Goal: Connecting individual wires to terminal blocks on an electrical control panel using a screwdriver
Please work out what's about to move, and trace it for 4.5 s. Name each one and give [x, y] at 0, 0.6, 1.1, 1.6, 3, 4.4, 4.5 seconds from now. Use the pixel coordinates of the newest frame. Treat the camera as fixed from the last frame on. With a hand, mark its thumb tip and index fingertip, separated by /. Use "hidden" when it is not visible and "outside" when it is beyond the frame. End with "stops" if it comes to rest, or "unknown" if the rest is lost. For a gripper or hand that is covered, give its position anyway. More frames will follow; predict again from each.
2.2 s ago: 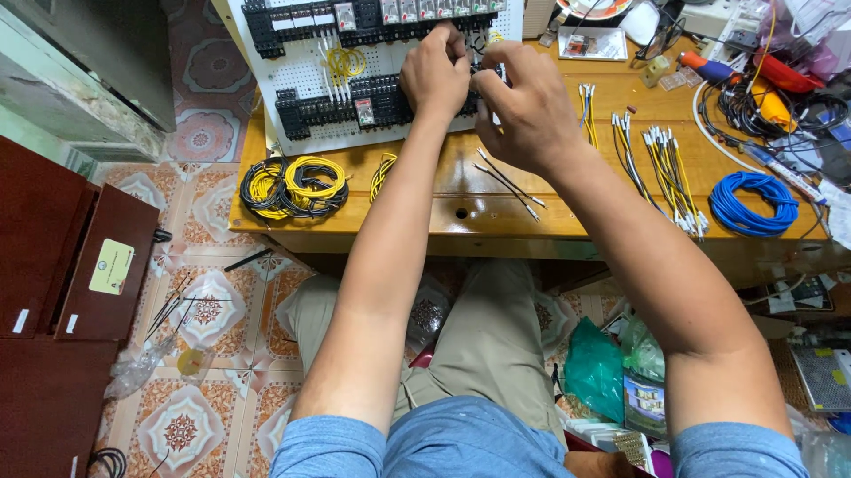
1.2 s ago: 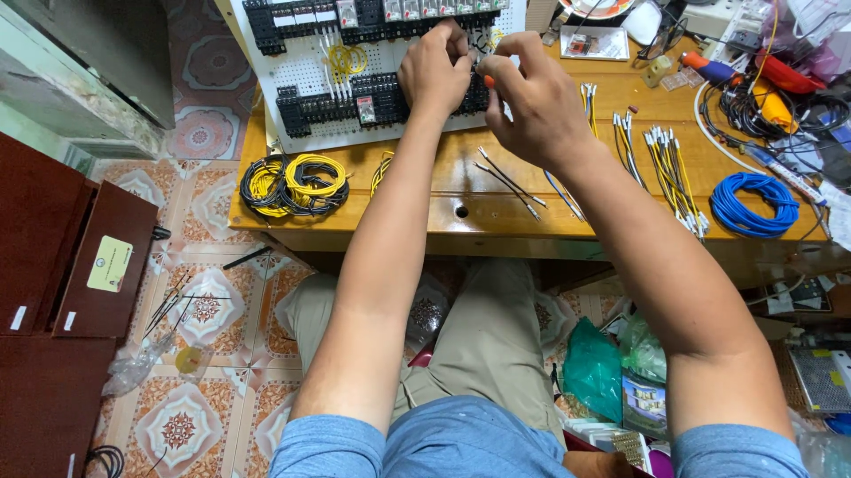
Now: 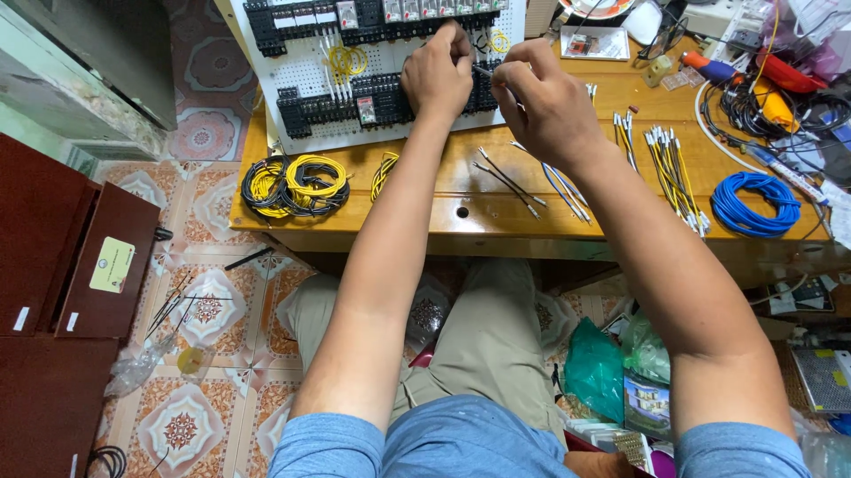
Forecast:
right hand: [499, 83]/[501, 78] [495, 90]/[497, 82] [499, 90]/[498, 87] [486, 94]/[495, 79] [519, 104]/[493, 82] [490, 101]/[509, 53] [496, 92]/[501, 61]

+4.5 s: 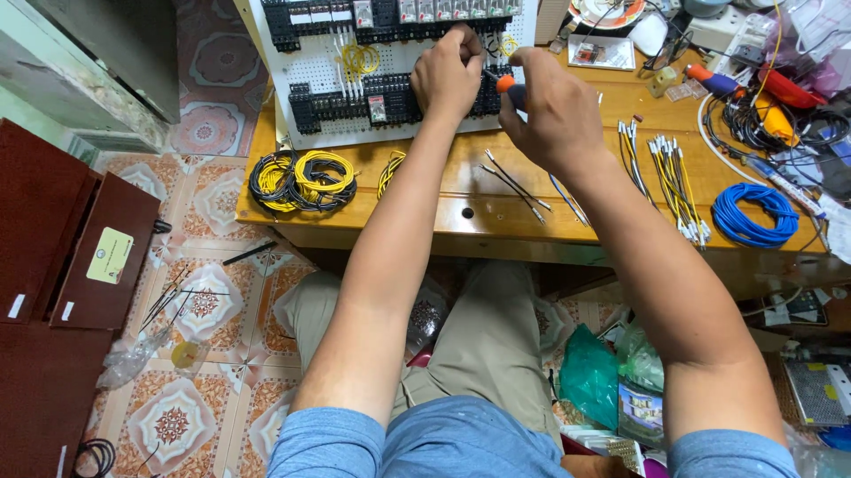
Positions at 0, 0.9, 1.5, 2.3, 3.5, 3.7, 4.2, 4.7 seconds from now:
orange and blue screwdriver: [507, 85] [542, 102] [491, 222] stops
right hand: [510, 94]/[516, 64] [539, 79]/[553, 95] [488, 185]/[492, 206] [494, 180]/[496, 198] [499, 178]/[502, 197] stops

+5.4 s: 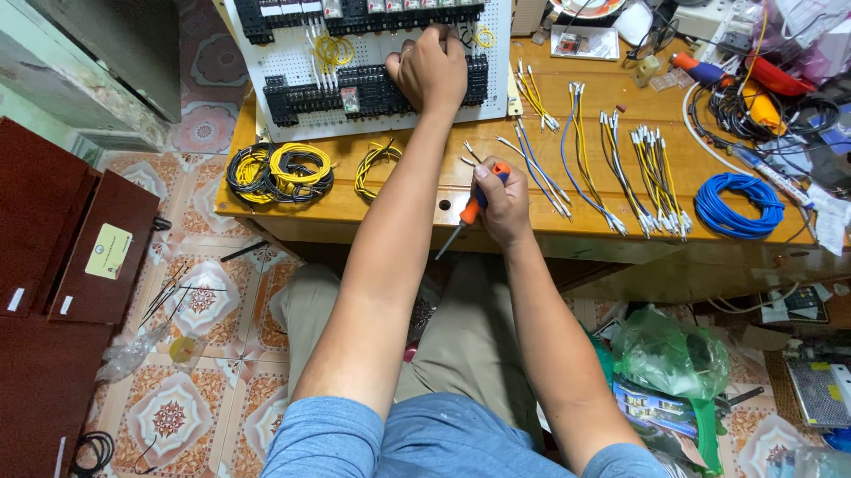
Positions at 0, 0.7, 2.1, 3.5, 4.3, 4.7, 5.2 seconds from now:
orange and blue screwdriver: [471, 210] [472, 210] [473, 210] [472, 210] [572, 85] [559, 91] [595, 65]
left hand: [451, 30]/[455, 41] [454, 40]/[452, 45] [452, 41]/[455, 36] [459, 41]/[455, 47] [428, 300]/[431, 298] [417, 301]/[416, 302] [420, 307]/[418, 304]
right hand: [478, 169]/[480, 188] [478, 170]/[480, 189] [481, 172]/[481, 190] [480, 171]/[481, 191] [557, 96]/[573, 97] [558, 105]/[571, 100] [586, 77]/[588, 73]

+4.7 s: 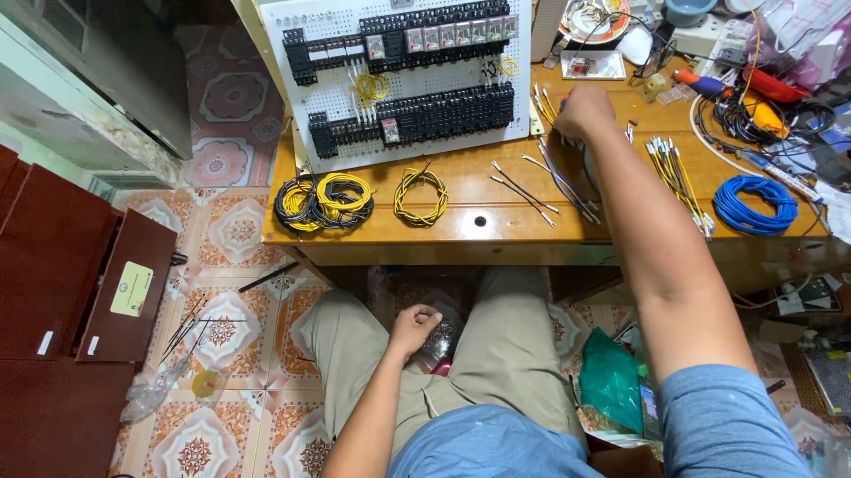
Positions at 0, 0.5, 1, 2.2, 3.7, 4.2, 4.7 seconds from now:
orange and blue screwdriver: [564, 109] [599, 84] [553, 283] [584, 315] [597, 292] [594, 281] [592, 273]
short yellow wire with white ends: hidden [584, 71] [496, 274] [538, 294] [551, 296] [545, 294] [533, 288]
left hand: [439, 315]/[438, 316] [443, 320]/[441, 318] [454, 270]/[495, 281] [546, 311]/[543, 291] [555, 307]/[547, 303] [549, 300]/[550, 293] [527, 274]/[538, 275]
right hand: [564, 121]/[575, 116] [591, 95]/[592, 92] [543, 291]/[531, 275] [550, 313]/[547, 311] [556, 292]/[562, 300] [559, 285]/[558, 291] [556, 269]/[552, 262]

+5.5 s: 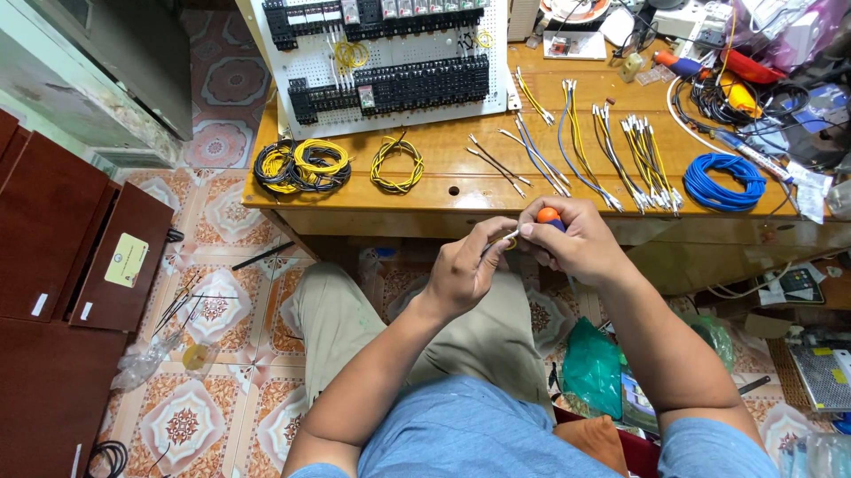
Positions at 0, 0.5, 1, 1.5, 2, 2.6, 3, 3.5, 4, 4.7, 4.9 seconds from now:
orange and blue screwdriver: [555, 230] [550, 236] [551, 247] [546, 254] [544, 258] [539, 236] [546, 229] [538, 234] [537, 237] [530, 202] [523, 196]
short yellow wire with white ends: [509, 240] [497, 242] [500, 250] [504, 257] [501, 261] [497, 224] [500, 219] [498, 219] [494, 225] [486, 184] [460, 96]
left hand: [509, 240]/[518, 224] [495, 231]/[496, 232] [495, 242]/[497, 240] [503, 245]/[504, 243] [503, 248]/[504, 247] [490, 219]/[487, 216] [494, 221]/[490, 212] [485, 216]/[485, 211] [485, 218]/[486, 212] [482, 182]/[479, 172] [450, 98]/[450, 87]
right hand: [523, 227]/[523, 237] [512, 232]/[509, 226] [512, 242]/[512, 240] [509, 247]/[512, 246] [511, 253]/[509, 252] [500, 238]/[500, 232] [509, 222]/[507, 220] [499, 226]/[496, 211] [498, 229]/[505, 220] [492, 202]/[496, 179] [494, 182]/[491, 174]

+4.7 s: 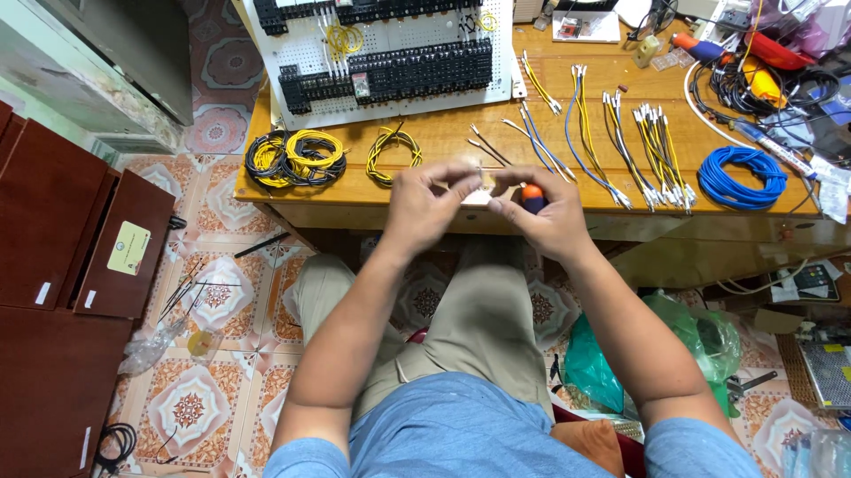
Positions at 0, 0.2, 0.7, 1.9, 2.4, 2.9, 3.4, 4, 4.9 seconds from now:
orange and blue screwdriver: [533, 200] [527, 192] [525, 191] [523, 190] [522, 187] [537, 137] outside outside outside
short yellow wire with white ends: [487, 181] [460, 85] [453, 29] hidden hidden hidden hidden hidden hidden
left hand: [482, 179]/[479, 168] [450, 86]/[449, 75] [451, 26]/[447, 24] [451, 19]/[449, 18] [447, 19]/[446, 26] [453, 16]/[452, 18] [458, 22]/[457, 25] [454, 16]/[454, 27] [454, 10]/[456, 29]
right hand: [492, 200]/[497, 175] [495, 177]/[493, 167] [492, 184]/[494, 177] [493, 183]/[495, 178] [500, 191]/[494, 168] [518, 142]/[521, 122] outside outside [467, 0]/outside

